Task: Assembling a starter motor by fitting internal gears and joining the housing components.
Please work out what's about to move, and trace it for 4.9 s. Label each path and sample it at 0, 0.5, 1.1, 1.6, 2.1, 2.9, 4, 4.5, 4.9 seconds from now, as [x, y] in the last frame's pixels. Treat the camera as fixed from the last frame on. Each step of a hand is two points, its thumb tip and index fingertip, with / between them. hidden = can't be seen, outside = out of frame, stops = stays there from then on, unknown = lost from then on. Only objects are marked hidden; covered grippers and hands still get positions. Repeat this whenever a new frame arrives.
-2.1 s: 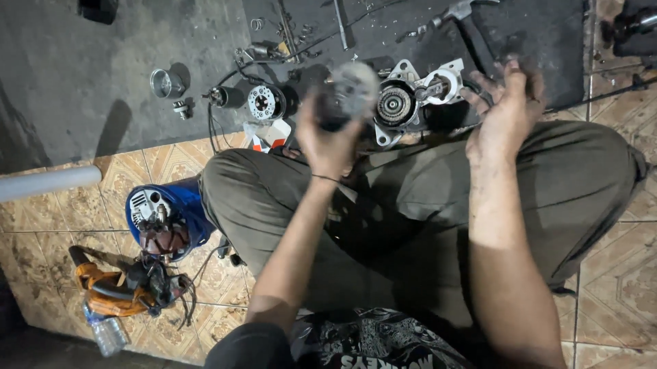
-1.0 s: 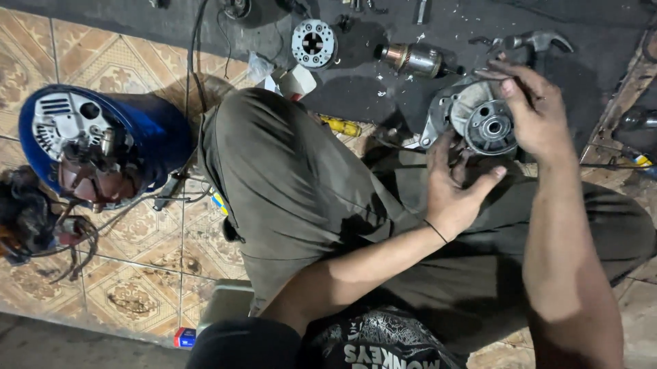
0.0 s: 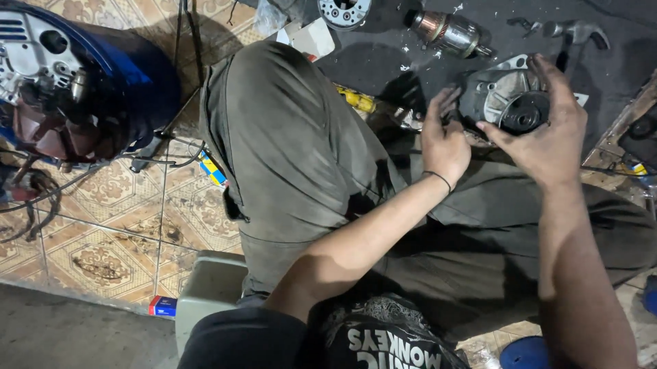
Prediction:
round ribbed metal housing cover: [516, 103] [517, 103] [517, 103] [515, 103] [508, 116] [519, 115] [518, 123] [531, 115] [521, 114]
left hand: [452, 128]/[451, 91] [457, 132]/[465, 93] [456, 127]/[462, 90] [456, 124]/[463, 89] [475, 112]/[460, 87] [483, 126]/[471, 87] [493, 134]/[466, 95] [493, 102]/[487, 73] [470, 106]/[474, 94]
right hand: [481, 127]/[539, 59] [485, 128]/[536, 59] [482, 121]/[541, 59] [479, 119]/[540, 64] [581, 114]/[626, 84] [565, 128]/[604, 91] [557, 135]/[595, 86] [489, 163]/[572, 76] [491, 138]/[554, 79]

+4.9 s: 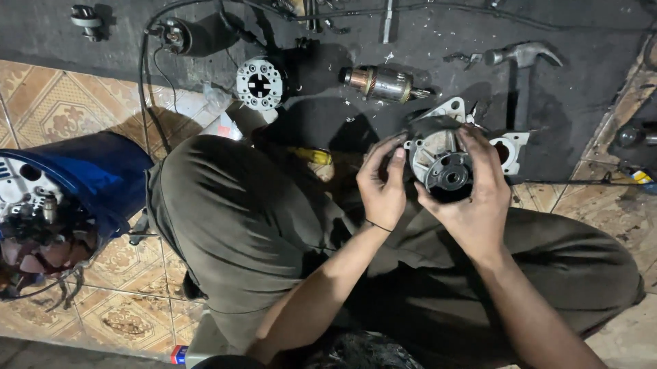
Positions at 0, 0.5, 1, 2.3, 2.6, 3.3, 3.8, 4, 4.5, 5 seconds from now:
round ribbed metal housing cover: [442, 165] [441, 167] [449, 168] [446, 165] [447, 166] [523, 157] [525, 158] [518, 158] [440, 163] [440, 163]
right hand: [421, 188]/[464, 131] [421, 187]/[464, 136] [426, 190]/[474, 135] [430, 196]/[463, 132] [430, 196]/[462, 133] [484, 178]/[574, 128] [488, 176]/[574, 129] [479, 177]/[561, 129] [424, 194]/[456, 131] [423, 193]/[456, 132]

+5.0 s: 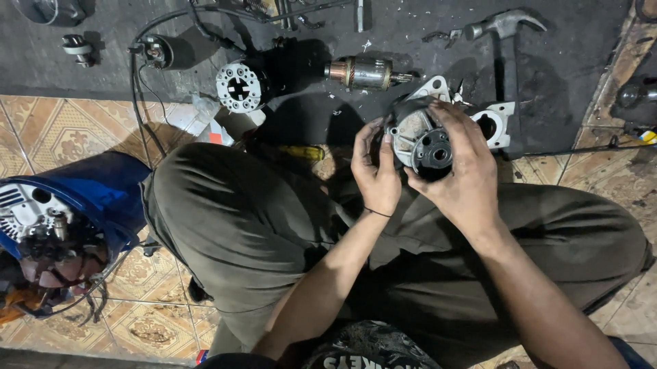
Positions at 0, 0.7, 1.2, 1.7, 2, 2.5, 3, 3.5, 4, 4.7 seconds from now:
round ribbed metal housing cover: [424, 142] [427, 142] [430, 141] [428, 141] [433, 141] [434, 143] [434, 142] [434, 141] [445, 138] [483, 153]
left hand: [389, 140]/[382, 121] [388, 139]/[381, 123] [388, 139]/[383, 123] [388, 140]/[383, 122] [394, 144]/[387, 123] [385, 141]/[389, 123] [392, 139]/[395, 122] [401, 135]/[396, 122] [402, 128]/[398, 118] [466, 182]/[445, 126]
right hand: [413, 174]/[434, 109] [412, 175]/[442, 106] [415, 175]/[441, 109] [417, 175]/[442, 104] [420, 175]/[448, 104] [427, 176]/[452, 106] [424, 171]/[453, 108] [424, 174]/[457, 105] [557, 125]/[583, 101] [542, 154]/[560, 118]

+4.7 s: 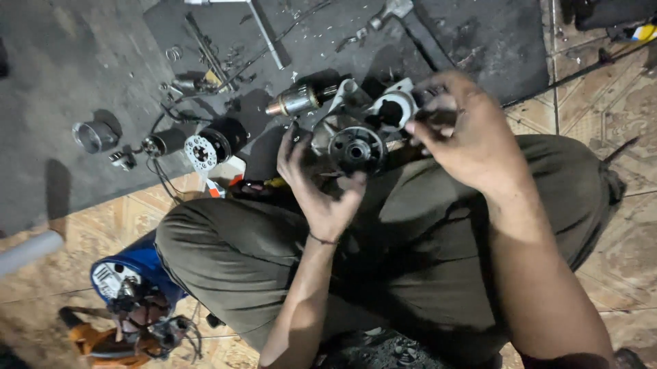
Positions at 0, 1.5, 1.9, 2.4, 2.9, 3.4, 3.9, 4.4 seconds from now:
round ribbed metal housing cover: [351, 146] [306, 193] [337, 207] [322, 173] [305, 159] [288, 158] [352, 135] [362, 131]
left hand: [365, 173]/[312, 136] [301, 214]/[278, 153] [340, 223]/[295, 145] [344, 185]/[295, 130] [323, 166]/[281, 120] [295, 158]/[265, 119] [343, 156]/[346, 49] [329, 168]/[397, 102]
right hand: [416, 125]/[422, 86] [365, 255]/[316, 134] [357, 232]/[326, 130] [491, 27]/outside [497, 10]/[518, 11] [465, 22]/[474, 1] [373, 134]/[346, 87] [375, 118]/[349, 88]

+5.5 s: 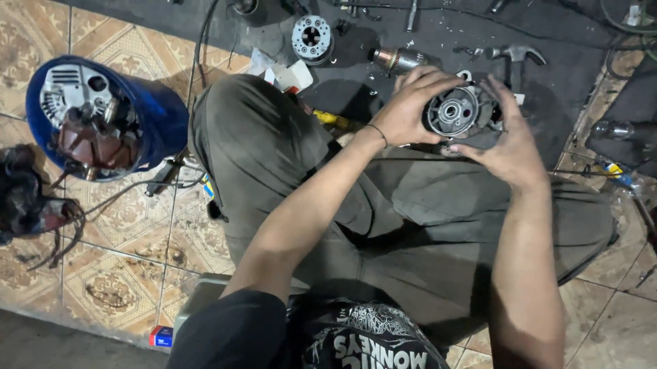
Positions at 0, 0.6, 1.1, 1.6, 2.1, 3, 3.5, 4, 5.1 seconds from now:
left hand: [436, 141]/[462, 82] [446, 145]/[466, 81] [453, 143]/[470, 82] [449, 144]/[467, 73] [409, 141]/[410, 91] [441, 147]/[447, 86] [438, 150]/[437, 87] [436, 151]/[436, 90] [437, 152]/[443, 88]
right hand: [450, 154]/[490, 80] [457, 143]/[489, 73] [466, 138]/[492, 72] [468, 139]/[495, 72] [468, 144]/[494, 72] [467, 150]/[472, 80] [449, 139]/[461, 78] [460, 149]/[459, 80] [461, 152]/[466, 81]

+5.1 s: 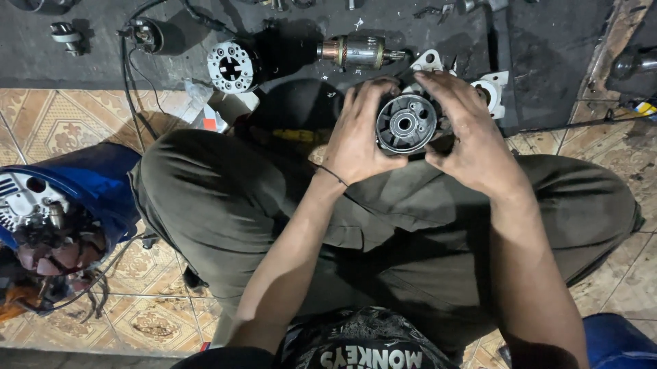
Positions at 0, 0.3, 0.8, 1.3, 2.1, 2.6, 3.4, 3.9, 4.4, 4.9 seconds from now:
round ribbed metal housing cover: [411, 121] [415, 114] [418, 117] [416, 121] [421, 120] [418, 119] [418, 116] [420, 113] stops
left hand: [403, 161]/[393, 89] [402, 162]/[389, 81] [421, 150]/[400, 95] [430, 153]/[375, 106] [439, 152]/[385, 115] [437, 152]/[384, 113] [433, 154]/[377, 103] [431, 151]/[414, 77] [424, 139]/[413, 72] [426, 139]/[415, 73]
right hand: [430, 160]/[418, 78] [501, 111]/[535, 35] [500, 86]/[515, 49] [484, 82]/[498, 53] [458, 98]/[481, 56] [452, 98]/[475, 57] [453, 96]/[473, 59] [444, 94]/[459, 58] [441, 96]/[444, 63] [442, 90]/[445, 55]

